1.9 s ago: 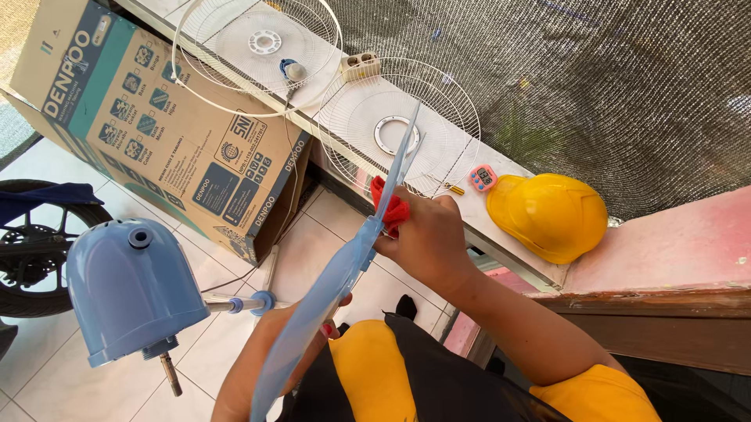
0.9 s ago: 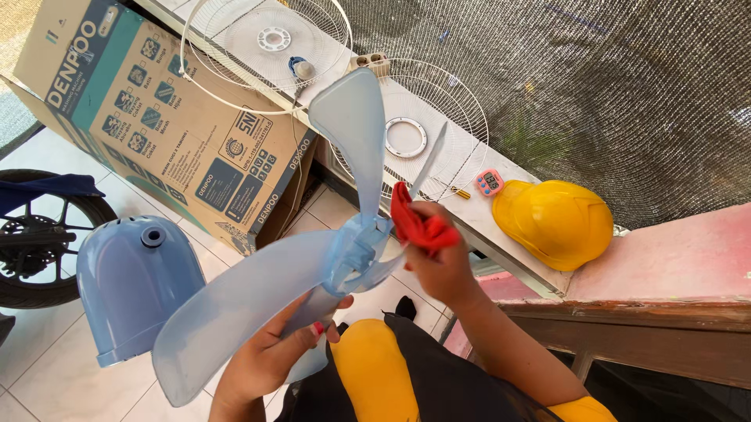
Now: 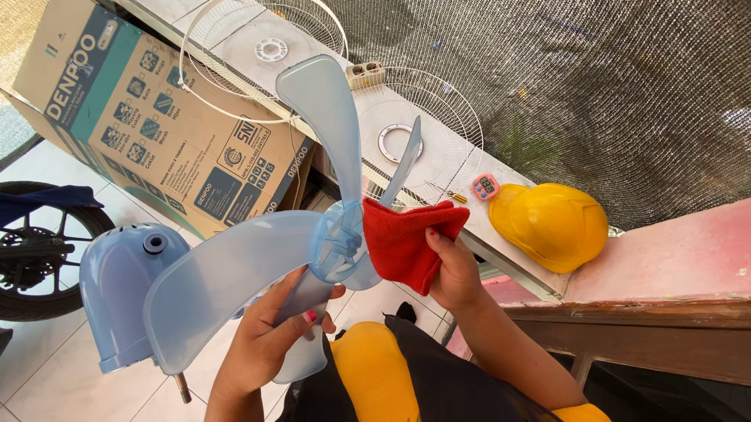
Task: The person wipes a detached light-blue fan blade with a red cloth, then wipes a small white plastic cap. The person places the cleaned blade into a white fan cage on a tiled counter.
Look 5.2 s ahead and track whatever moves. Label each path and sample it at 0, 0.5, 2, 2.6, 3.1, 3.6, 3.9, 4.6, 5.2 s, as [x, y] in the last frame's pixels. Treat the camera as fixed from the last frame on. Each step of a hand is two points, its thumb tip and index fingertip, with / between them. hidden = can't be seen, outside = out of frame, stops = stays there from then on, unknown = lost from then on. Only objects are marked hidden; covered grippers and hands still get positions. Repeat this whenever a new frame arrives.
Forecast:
light-blue plastic fan blade: [343, 241] [355, 236] [323, 191] [312, 188] [282, 199] [291, 205] [305, 195] [367, 174] [420, 166]
red cloth: [407, 241] [359, 266] [340, 261] [332, 300] [337, 293] [312, 304] [347, 288] [422, 264] [442, 249]
left hand: [304, 324]/[316, 263] [318, 313]/[326, 262] [277, 249]/[316, 215] [237, 255]/[304, 216] [225, 276]/[279, 225] [222, 284]/[290, 233] [244, 275]/[300, 223] [348, 243]/[364, 203] [425, 220]/[408, 197]
right hand: [432, 233]/[411, 216] [357, 284]/[342, 260] [357, 296]/[335, 263] [345, 331]/[321, 307] [348, 316]/[329, 292] [327, 329]/[305, 317] [358, 307]/[344, 287] [431, 282]/[416, 264] [449, 272]/[429, 257]

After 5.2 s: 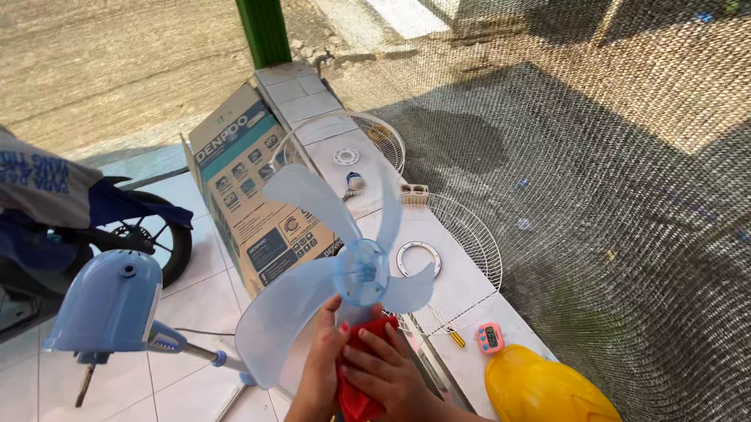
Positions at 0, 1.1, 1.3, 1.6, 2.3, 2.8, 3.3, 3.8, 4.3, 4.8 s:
light-blue plastic fan blade: [361, 272] [355, 256] [356, 257] [335, 271] [301, 267] [307, 256] [280, 241] [327, 268] [306, 321] [290, 313]
red cloth: [364, 366] [387, 359] [377, 363] [369, 373] [352, 366] [318, 330] [399, 316] [398, 297] [383, 305] [410, 295]
left hand: [334, 325]/[345, 297] [317, 311]/[349, 278] [303, 311]/[346, 277] [310, 323]/[326, 289] [289, 319]/[298, 294] [280, 297]/[295, 277] [255, 278]/[270, 266] [302, 312]/[311, 304] [256, 265]/[206, 239] [254, 263]/[265, 254]
right hand: [358, 394]/[345, 367] [394, 384]/[375, 355] [384, 394]/[365, 365] [372, 399]/[354, 373] [361, 392]/[337, 370] [322, 355]/[308, 324] [421, 312]/[416, 301] [408, 296]/[411, 285] [386, 305]/[386, 287] [422, 287]/[423, 274]

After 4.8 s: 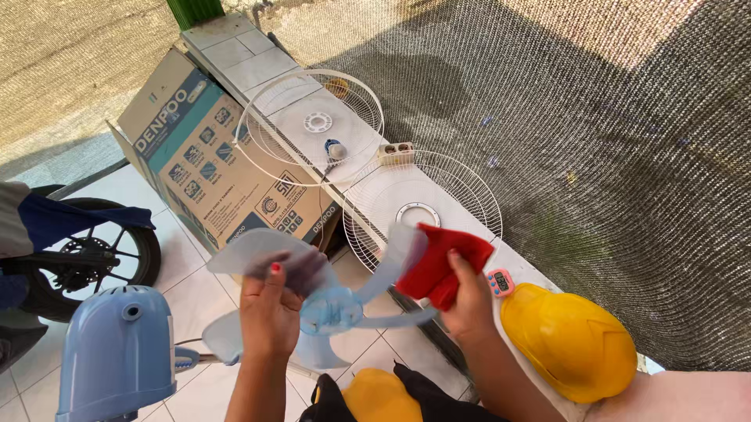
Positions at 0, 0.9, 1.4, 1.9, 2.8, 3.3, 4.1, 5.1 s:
light-blue plastic fan blade: [330, 312] [319, 314] [326, 332] [323, 328] [324, 316] [308, 306] [299, 323] [309, 342]
red cloth: [444, 264] [389, 281] [362, 319] [345, 304] [354, 270] [363, 268] [424, 256] [333, 303]
left hand: [276, 268]/[285, 255] [236, 267]/[262, 249] [279, 266]/[300, 252] [255, 286]/[329, 259] [315, 287]/[340, 280] [342, 264]/[341, 264] [256, 249]/[277, 234] [257, 261]/[324, 244]
right hand: [457, 254]/[450, 240] [385, 309]/[374, 276] [354, 350]/[342, 315] [340, 335]/[324, 300] [353, 300]/[342, 267] [369, 278]/[363, 254] [430, 242]/[424, 234] [325, 336]/[309, 301]

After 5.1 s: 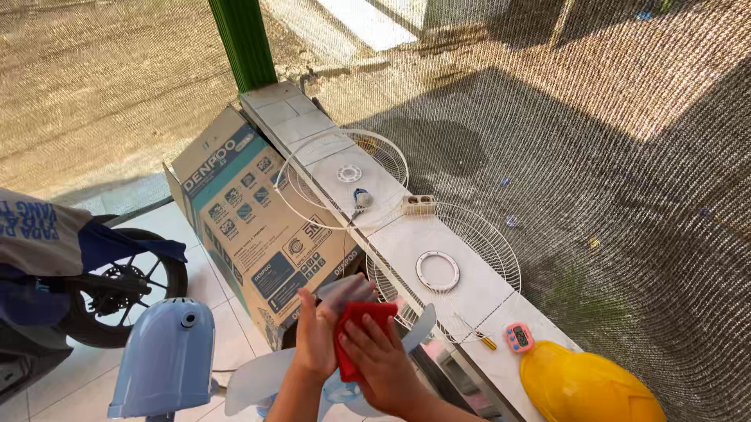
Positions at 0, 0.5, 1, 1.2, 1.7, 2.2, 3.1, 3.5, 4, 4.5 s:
light-blue plastic fan blade: [338, 373] [346, 370] [336, 358] [360, 361] [360, 357] [351, 360] [363, 333] [351, 339] [354, 351] [371, 363]
red cloth: [363, 336] [371, 332] [364, 321] [377, 282] [375, 285] [364, 306] [404, 312] [430, 308] [497, 268] [389, 290]
left hand: [298, 288]/[359, 278] [318, 286]/[354, 270] [284, 281]/[334, 259] [311, 282]/[353, 265] [305, 279]/[353, 260] [294, 277]/[353, 266] [357, 305]/[351, 294] [286, 269]/[301, 251] [337, 286]/[352, 273] [328, 290]/[370, 282]
right hand: [352, 370]/[340, 332] [362, 365]/[353, 326] [360, 355]/[347, 318] [365, 326]/[359, 285] [358, 331]/[350, 292] [350, 344]/[334, 312] [405, 317]/[407, 297] [439, 312]/[437, 286] [487, 288]/[502, 263] [376, 331]/[381, 287]

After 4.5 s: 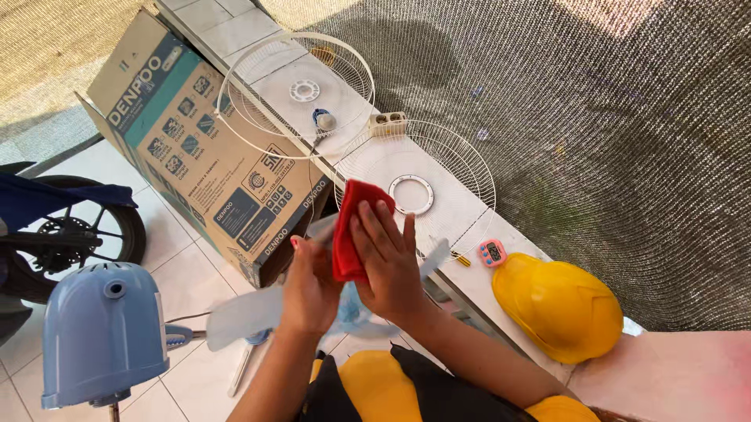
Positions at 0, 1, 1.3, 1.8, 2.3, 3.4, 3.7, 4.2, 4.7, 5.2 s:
light-blue plastic fan blade: [350, 305] [351, 316] [326, 288] [319, 283] [331, 273] [314, 258] [331, 210] [300, 218] [309, 223] [317, 220]
red cloth: [361, 229] [360, 246] [352, 263] [353, 261] [359, 288] [362, 281] [372, 258] [345, 301] [353, 309] [353, 316]
left hand: [292, 237]/[340, 223] [302, 269]/[345, 229] [253, 243]/[318, 212] [271, 228]/[294, 207] [244, 225]/[270, 210] [258, 208]/[270, 221] [297, 237]/[275, 218] [270, 255]/[326, 223] [293, 255]/[321, 233] [294, 250]/[316, 246]
right hand: [352, 272]/[351, 227] [345, 277]/[335, 242] [352, 292]/[336, 262] [349, 291]/[335, 258] [362, 313]/[342, 293] [369, 304]/[368, 289] [379, 279]/[374, 258] [355, 345]/[335, 307] [364, 339]/[339, 311] [367, 347]/[340, 325]

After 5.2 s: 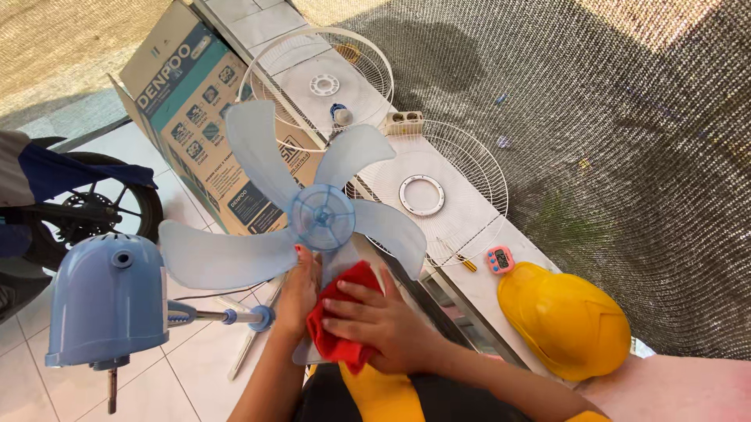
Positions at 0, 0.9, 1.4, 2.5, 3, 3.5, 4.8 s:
light-blue plastic fan blade: [322, 218] [285, 202] [345, 197] [345, 248] [345, 245] [354, 251] [361, 271]
red cloth: [345, 316] [403, 290] [432, 257] [425, 226] [373, 268] [374, 259] [405, 175]
left hand: [296, 246]/[319, 244] [264, 229]/[306, 213] [309, 221]/[341, 199] [306, 275]/[346, 246] [316, 272]/[327, 273] [320, 278]/[330, 267] [338, 299]/[355, 271]
right hand: [357, 349]/[331, 324] [424, 276]/[414, 264] [417, 280]/[419, 242] [415, 252]/[414, 211] [365, 303]/[352, 262] [368, 292]/[356, 257] [393, 203]/[395, 157]

